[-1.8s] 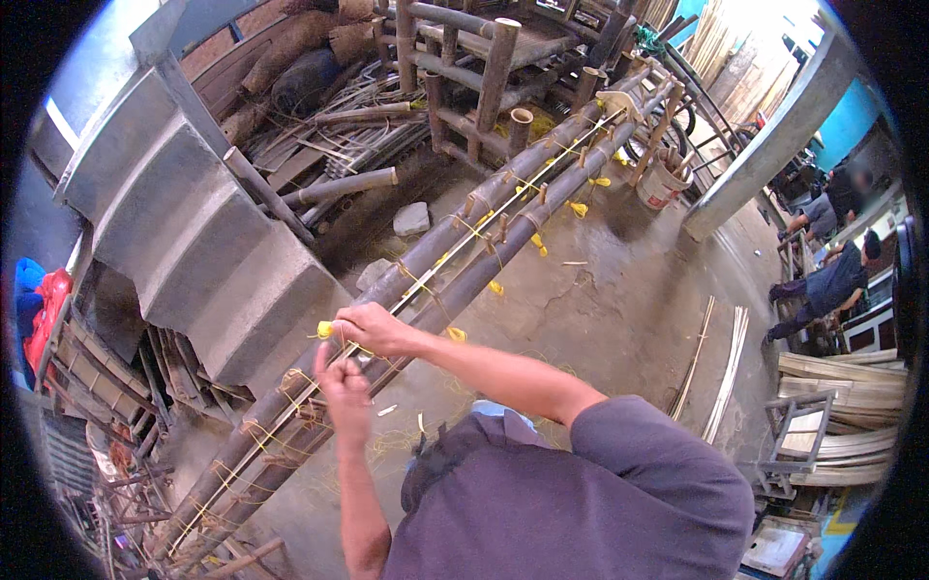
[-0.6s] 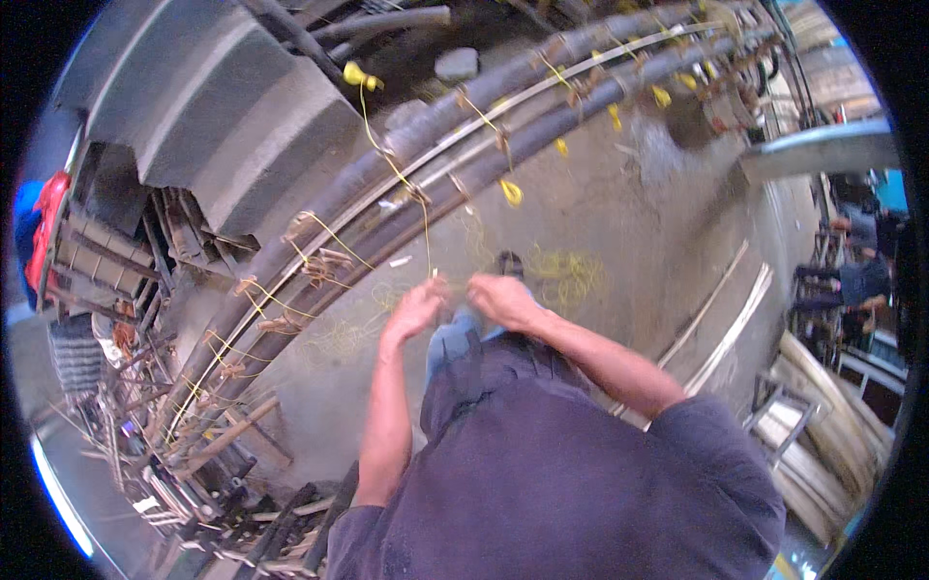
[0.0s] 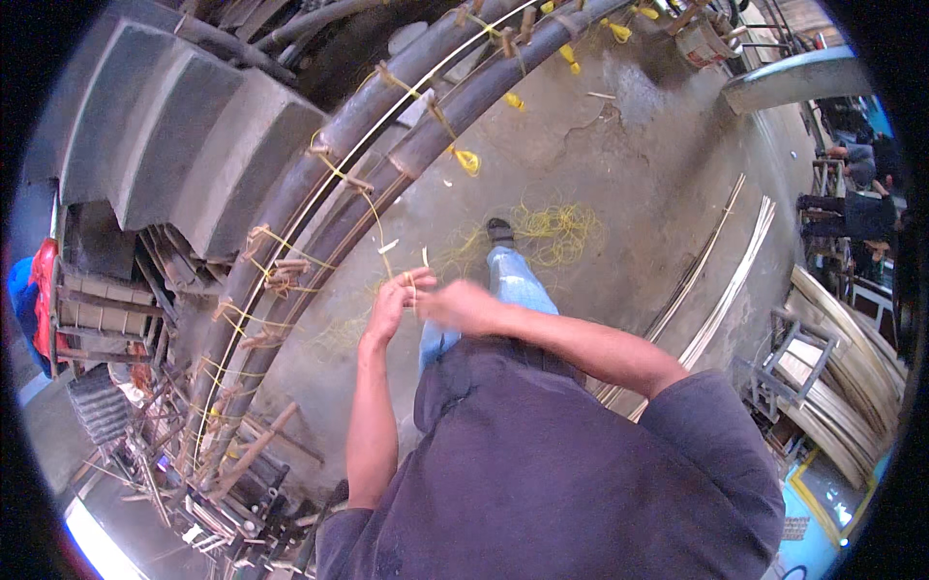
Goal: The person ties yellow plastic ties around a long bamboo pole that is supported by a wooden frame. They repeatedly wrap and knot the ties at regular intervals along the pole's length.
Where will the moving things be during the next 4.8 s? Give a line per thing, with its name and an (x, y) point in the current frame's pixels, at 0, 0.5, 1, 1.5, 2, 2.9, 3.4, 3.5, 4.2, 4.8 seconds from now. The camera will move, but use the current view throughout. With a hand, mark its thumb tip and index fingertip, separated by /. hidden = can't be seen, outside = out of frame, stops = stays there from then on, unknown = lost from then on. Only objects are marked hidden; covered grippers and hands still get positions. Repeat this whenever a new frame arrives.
yellow string bundle: (406, 290) (417, 295) (428, 285) (410, 284) (390, 276) (405, 289) (408, 276) (416, 278) (403, 274) (403, 284)
left hand: (412, 285)/(426, 271) (423, 295)/(431, 279) (426, 292)/(436, 273) (410, 282)/(423, 269) (395, 279)/(400, 271) (405, 299)/(410, 282) (406, 283)/(417, 265) (407, 281)/(417, 264) (404, 273)/(412, 259) (407, 278)/(416, 268)
right hand: (433, 306)/(434, 305) (437, 288)/(438, 287) (443, 276)/(441, 275) (436, 297)/(438, 292) (431, 289)/(432, 281) (423, 287)/(423, 278) (430, 301)/(425, 297) (425, 270)/(424, 266) (418, 300)/(416, 298) (426, 310)/(425, 305)

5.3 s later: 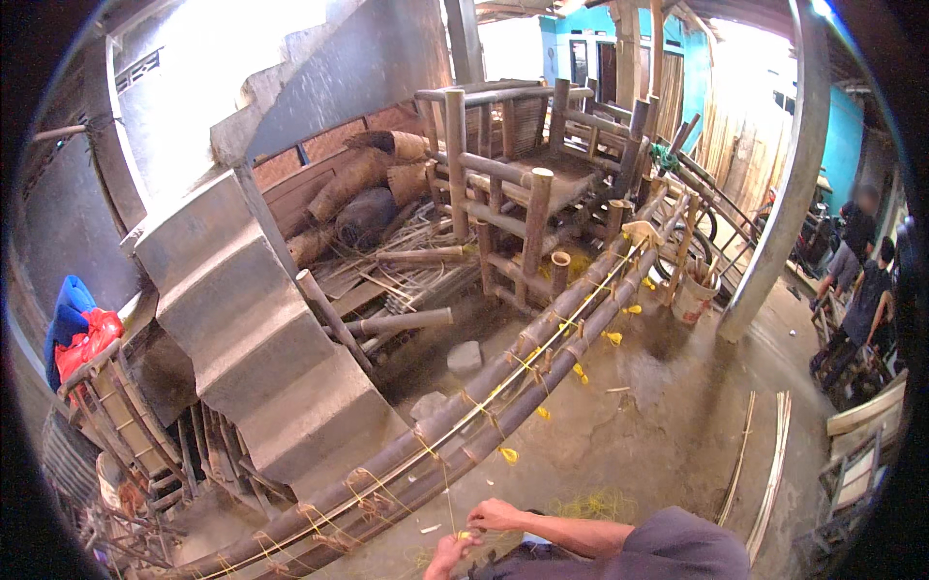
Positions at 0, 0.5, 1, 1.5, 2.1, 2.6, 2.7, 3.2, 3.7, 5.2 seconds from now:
yellow string bundle: (464, 536) (471, 537) (472, 512) (458, 488) (437, 450) (438, 477) (436, 508) (449, 489) (453, 490) (459, 506)
left hand: (465, 541)/(471, 538) (473, 533)/(479, 533) (467, 530)/(470, 526) (451, 542)/(450, 530) (437, 465)/(429, 464) (434, 511)/(437, 497) (432, 510)/(431, 493) (423, 512)/(426, 496) (434, 524)/(431, 505) (392, 569)/(407, 557)
right hand: (466, 530)/(468, 528) (474, 525)/(476, 523) (479, 515)/(481, 514) (449, 534)/(443, 535) (442, 457)/(443, 454) (447, 488)/(443, 491) (446, 502)/(439, 500) (457, 495)/(452, 499) (462, 505)/(461, 510) outside

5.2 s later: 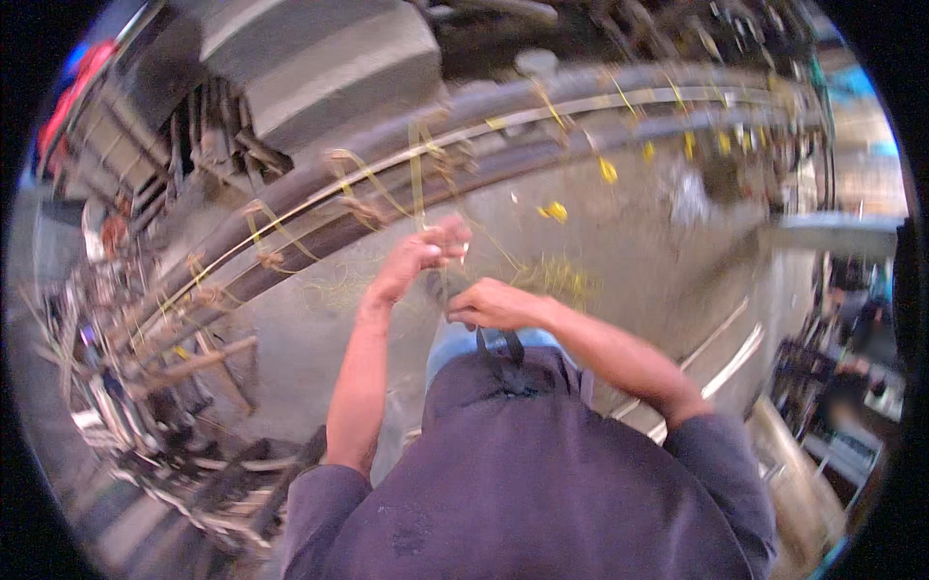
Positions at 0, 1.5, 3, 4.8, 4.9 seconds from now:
yellow string bundle: (440, 246) (404, 248) (401, 235) (400, 229) (398, 225)
left hand: (441, 263)/(463, 249) (408, 265)/(430, 247) (403, 249)/(417, 225) (405, 242)/(420, 233) (406, 243)/(422, 234)
right hand: (461, 291)/(460, 291) (408, 320)/(405, 321) (430, 284)/(432, 284) (425, 265)/(424, 271) (434, 255)/(433, 263)

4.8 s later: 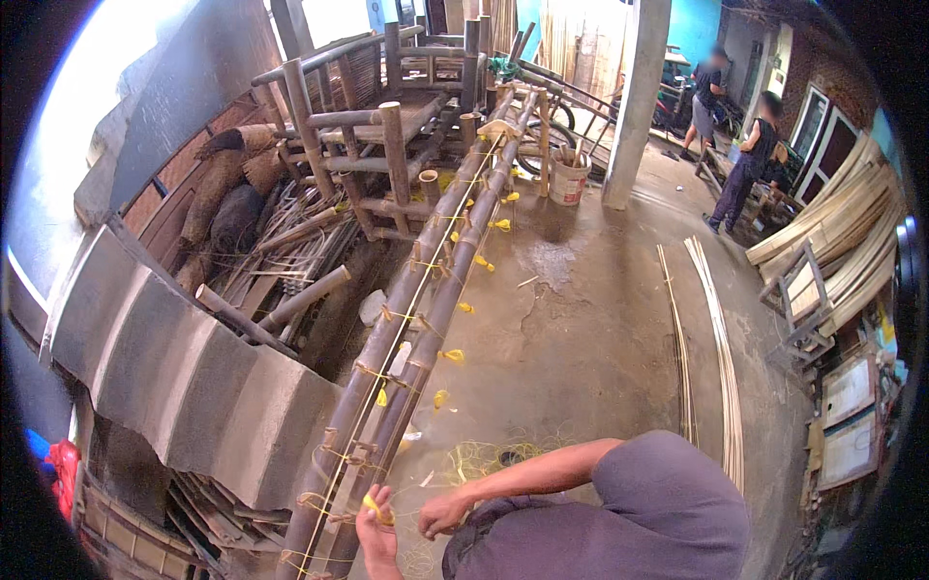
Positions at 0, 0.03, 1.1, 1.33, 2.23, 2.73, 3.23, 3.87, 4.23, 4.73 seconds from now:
yellow string bundle: (374, 506) (370, 505) (381, 501) (385, 499) (387, 503) (377, 498) (389, 501) (376, 508) (372, 486) (366, 479)
left hand: (384, 510)/(388, 499) (385, 510)/(389, 498) (398, 496)/(386, 486) (406, 498)/(392, 487) (401, 500)/(395, 494) (380, 497)/(381, 489) (393, 499)/(390, 485) (358, 502)/(357, 491) (380, 487)/(387, 479) (374, 495)/(376, 482)
right hand: (405, 513)/(411, 516) (405, 504)/(411, 508) (405, 493)/(408, 484) (405, 493)/(407, 487) (411, 507)/(402, 498) (414, 512)/(407, 503) (409, 486)/(415, 487) (392, 516)/(408, 525) (383, 488)/(388, 480) (378, 476)/(383, 472)

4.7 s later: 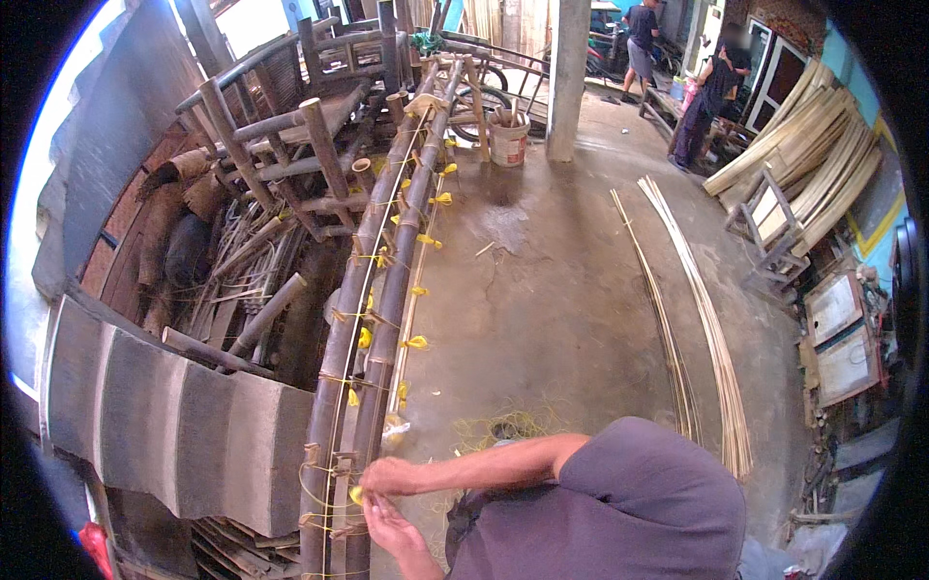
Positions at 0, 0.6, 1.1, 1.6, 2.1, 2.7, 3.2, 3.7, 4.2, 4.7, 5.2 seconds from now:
yellow string bundle: (357, 494) (360, 526) (325, 419) (329, 459) (317, 418) (313, 435) (283, 448) stops
yellow string bundle: hidden hidden hidden hidden hidden hidden hidden (397, 486) (439, 484) (446, 494) (447, 504)
left hand: (368, 508)/(367, 495) (363, 532)/(368, 534) (349, 471)/(344, 473) (328, 471)/(326, 475) (340, 475)/(326, 472) (289, 511)/(279, 482) outside outside (440, 490)/(443, 477) (448, 496)/(451, 479) (441, 501)/(447, 489)
right hand: (368, 488)/(373, 483) (358, 533)/(346, 526) (324, 433)/(334, 438) (331, 464)/(331, 458) (312, 449)/(313, 459) (300, 445)/(311, 457) (274, 457)/(259, 438) (401, 495)/(397, 485) (461, 500)/(463, 496) (450, 484)/(452, 483) (452, 495)/(452, 494)

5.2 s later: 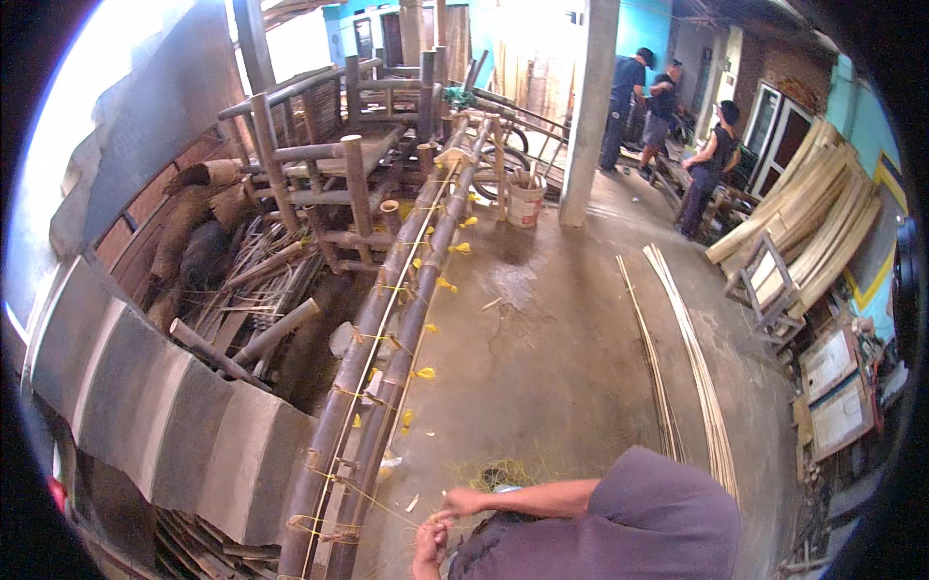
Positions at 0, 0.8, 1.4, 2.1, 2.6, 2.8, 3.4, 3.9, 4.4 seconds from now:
yellow string bundle: (437, 528) (408, 524) (422, 522) (412, 522) (432, 520) (421, 513) (426, 500) stops
left hand: (432, 524)/(439, 513) (409, 524)/(404, 512) (426, 522)/(423, 522) (421, 519)/(421, 511) (429, 523)/(435, 514) (423, 514)/(433, 504) (428, 504)/(433, 493) (437, 505)/(437, 502) (441, 498)/(436, 495)
right hand: (442, 521)/(443, 520) (455, 523)/(456, 520) (444, 522)/(439, 517) (432, 529)/(429, 528) (436, 505)/(438, 503) (445, 518)/(449, 516) (451, 516)/(450, 516) (450, 495)/(447, 490) (440, 496)/(440, 488)

